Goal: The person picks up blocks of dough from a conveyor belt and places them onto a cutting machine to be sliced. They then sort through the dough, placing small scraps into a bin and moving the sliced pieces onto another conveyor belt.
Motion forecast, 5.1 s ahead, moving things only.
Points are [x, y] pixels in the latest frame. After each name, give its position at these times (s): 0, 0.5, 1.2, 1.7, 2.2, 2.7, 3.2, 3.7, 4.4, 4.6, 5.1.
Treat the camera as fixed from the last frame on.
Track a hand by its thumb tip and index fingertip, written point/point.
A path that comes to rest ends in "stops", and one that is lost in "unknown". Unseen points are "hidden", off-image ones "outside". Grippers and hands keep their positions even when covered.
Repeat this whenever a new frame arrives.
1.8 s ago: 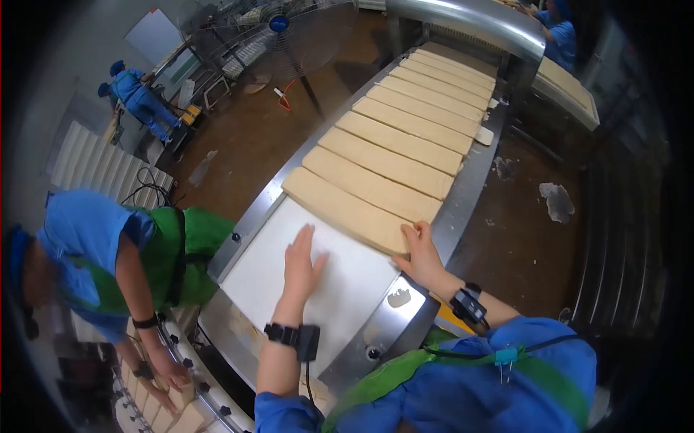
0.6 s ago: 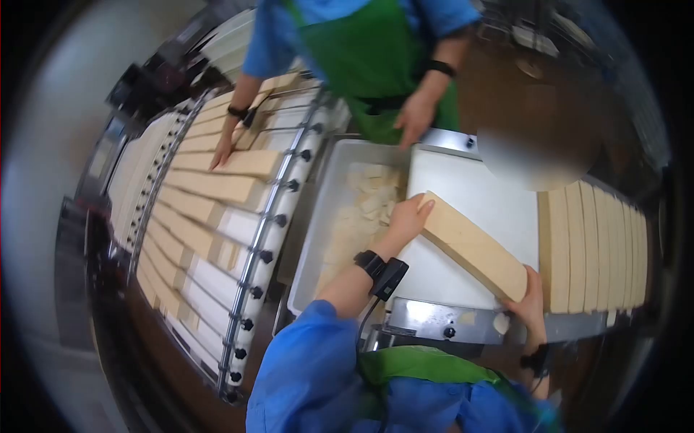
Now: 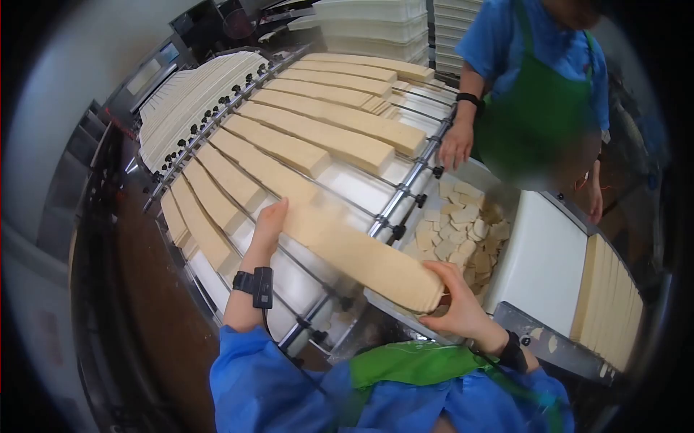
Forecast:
long dough block: [360, 255] [297, 233] [284, 227] [275, 209] stops
long dough block: [599, 296] [599, 296] [599, 296] [599, 296] [584, 286] [569, 277] [543, 280] [430, 271] [221, 312] [219, 308] [205, 291]
left hand: [288, 201]/[299, 207] [290, 228]/[281, 202] [328, 272]/[339, 242] [482, 284]/[497, 267] [592, 275]/[604, 263] [577, 227]/[575, 221] [528, 238]/[524, 227] [349, 221]/[349, 217] [194, 256]/[202, 260] [194, 253]/[194, 255] [178, 233]/[175, 229]
right hand: [423, 319]/[426, 266] [336, 263]/[328, 235] [460, 279]/[472, 276] [544, 325]/[553, 316] [573, 331]/[587, 331] [576, 323]/[592, 309] [562, 325]/[581, 299] [483, 338]/[506, 282] [249, 372]/[242, 334] [248, 366]/[240, 330] [238, 348]/[229, 316]

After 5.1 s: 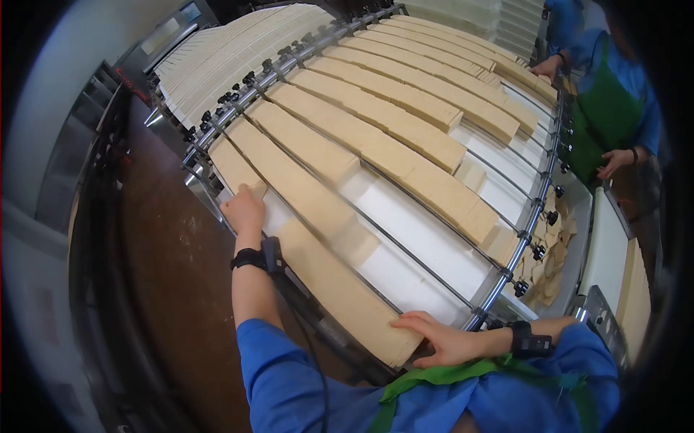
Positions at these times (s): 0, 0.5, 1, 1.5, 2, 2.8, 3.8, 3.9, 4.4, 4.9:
long dough block: [342, 292] [300, 254] [326, 283] [294, 247] [301, 253] [296, 242] [343, 236] [343, 236] hidden hidden
long dough block: [628, 295] [628, 295] [628, 295] [628, 295] [628, 295] [628, 295] [628, 295] [628, 295] [610, 274] [605, 267]
square dough slice: [254, 191] [208, 220] [324, 241] hidden hidden hidden hidden hidden hidden hidden
square dough slice: hidden hidden hidden hidden [254, 188] [217, 184] [515, 244] [556, 229] hidden hidden
left hand: [254, 199]/[248, 193] [199, 225]/[199, 212] [322, 248]/[311, 211] [247, 199]/[247, 190] [251, 198]/[254, 196] [209, 191]/[207, 189] [502, 256]/[502, 232] [538, 253]/[537, 228] [609, 267]/[612, 257] [633, 238]/[637, 229]
right hand: [415, 366]/[394, 325] [364, 305]/[340, 278] [364, 309]/[359, 305] [357, 302]/[342, 294] [361, 305]/[344, 295] [357, 297]/[342, 288] [515, 241]/[519, 225] [560, 235]/[564, 210] [618, 317]/[624, 313] [616, 308]/[627, 304]

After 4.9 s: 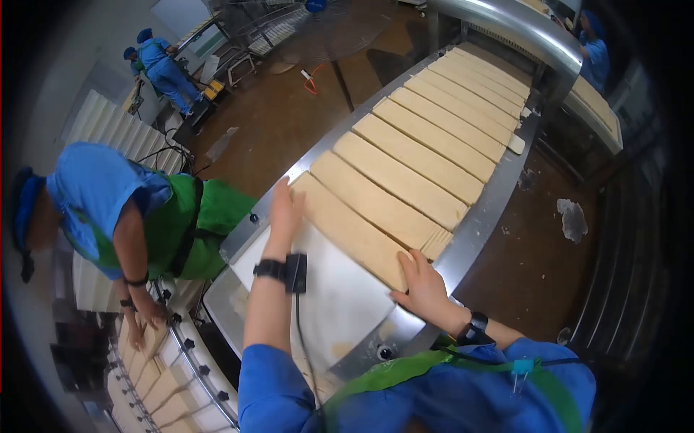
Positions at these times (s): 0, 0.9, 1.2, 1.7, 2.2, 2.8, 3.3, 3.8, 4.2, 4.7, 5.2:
long dough block: [349, 231] [297, 311] [271, 351] outside outside outside outside stops
long dough block: [401, 181] [401, 181] [401, 181] [401, 181] [401, 181] [401, 181] [401, 181] [360, 224] [340, 243] [328, 291] [267, 359]
left hand: [301, 194]/[289, 177] [254, 290]/[253, 292] [226, 341]/[230, 337] outside outside outside outside/[228, 432] [320, 203]/[304, 179] [286, 215]/[277, 212] [248, 308]/[240, 301] [213, 391]/[216, 384]
right hand: [395, 294]/[403, 253] [383, 304]/[364, 263] [362, 331]/[332, 299] outside outside outside [325, 359]/[320, 344] [399, 287]/[409, 249] [390, 287]/[386, 245] [392, 300]/[373, 256] [308, 383]/[271, 356]

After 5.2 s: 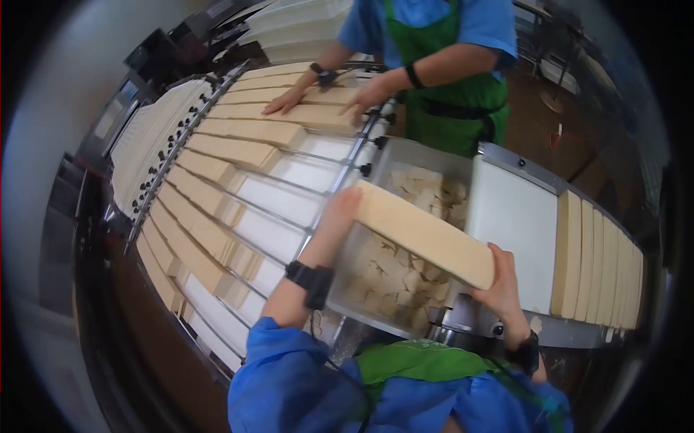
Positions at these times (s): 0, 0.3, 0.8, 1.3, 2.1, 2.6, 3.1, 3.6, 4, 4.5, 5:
long dough block: [423, 235] [294, 207] [248, 190] [249, 187] [239, 181] hidden hidden hidden [247, 186] stops
long dough block: [575, 258] [575, 258] [575, 258] [575, 258] [575, 258] [549, 248] [532, 255] [497, 254] [507, 254] [358, 266] [241, 320]
left hand: [356, 194]/[359, 194] [252, 177]/[266, 183] [235, 179]/[234, 174] [216, 175]/[203, 161] [305, 211]/[299, 177] [528, 296]/[548, 284] [571, 202]/[573, 185] [494, 192]/[493, 190] [498, 201]/[488, 197] [252, 238]/[258, 231] [184, 279]/[192, 282]
right hand: [472, 291]/[491, 245] [349, 248]/[358, 200] [309, 227]/[316, 186] [299, 209]/[298, 183] [452, 279]/[460, 269] [553, 308]/[571, 305] [551, 305]/[576, 292] [552, 305]/[567, 275] [540, 304]/[558, 274] [409, 345]/[415, 288] [246, 369]/[234, 339]

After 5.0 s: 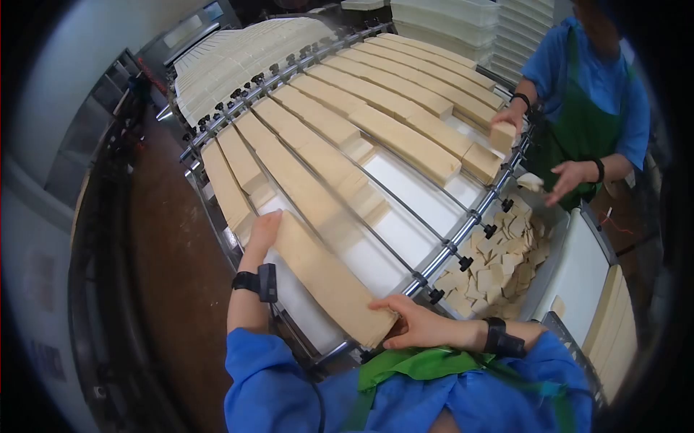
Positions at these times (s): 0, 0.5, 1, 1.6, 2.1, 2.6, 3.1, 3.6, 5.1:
long dough block: [331, 281] [307, 259] [283, 223] [290, 220] [358, 185] hidden hidden hidden hidden
long dough block: [602, 325] [602, 325] [602, 325] [602, 325] [602, 325] [602, 325] [582, 299] [568, 298] [438, 213]
left hand: [277, 212]/[281, 219] [259, 194]/[257, 189] [240, 187]/[233, 172] [319, 280]/[316, 243] [360, 252]/[363, 216] [525, 291]/[547, 270] [597, 292]/[609, 282] [608, 261]/[608, 250] [393, 150]/[397, 158]
right hand: [385, 347]/[371, 307] [358, 326]/[347, 289] [328, 280]/[316, 255] [347, 274]/[353, 267] [557, 294]/[563, 285] [576, 348]/[582, 343] [584, 340]/[597, 340] [588, 334]/[602, 327] [506, 263]/[519, 218]

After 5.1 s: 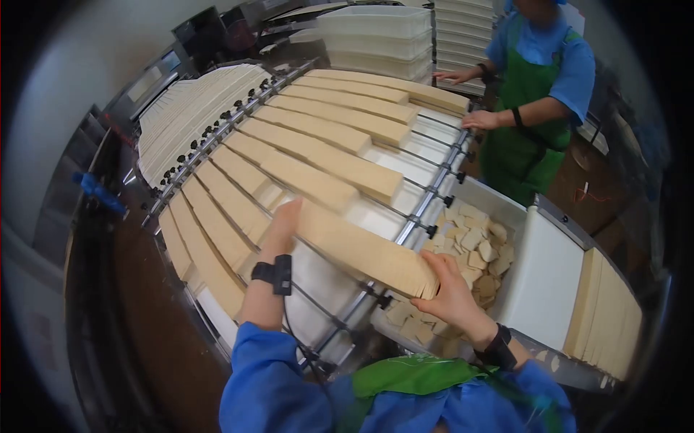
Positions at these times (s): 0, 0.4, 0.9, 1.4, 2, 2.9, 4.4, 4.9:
long dough block: [365, 250] [330, 236] [319, 228] [305, 217] [306, 216] hidden [293, 211] [293, 211]
long dough block: [586, 303] [586, 303] [586, 303] [586, 303] [586, 303] [555, 288] [525, 275] [287, 326]
left hand: [301, 202]/[309, 208] [284, 192]/[278, 187] [268, 185]/[262, 166] [268, 196]/[256, 167] [350, 265]/[354, 226] [567, 270]/[580, 250] [531, 220]/[521, 212] [202, 257]/[216, 261]
right hand: [416, 303]/[425, 254] [386, 290]/[393, 244] [366, 279]/[372, 237] [358, 249]/[359, 226] [365, 245]/[364, 240] [552, 338]/[571, 334] [546, 331]/[568, 305] [364, 415]/[353, 364]

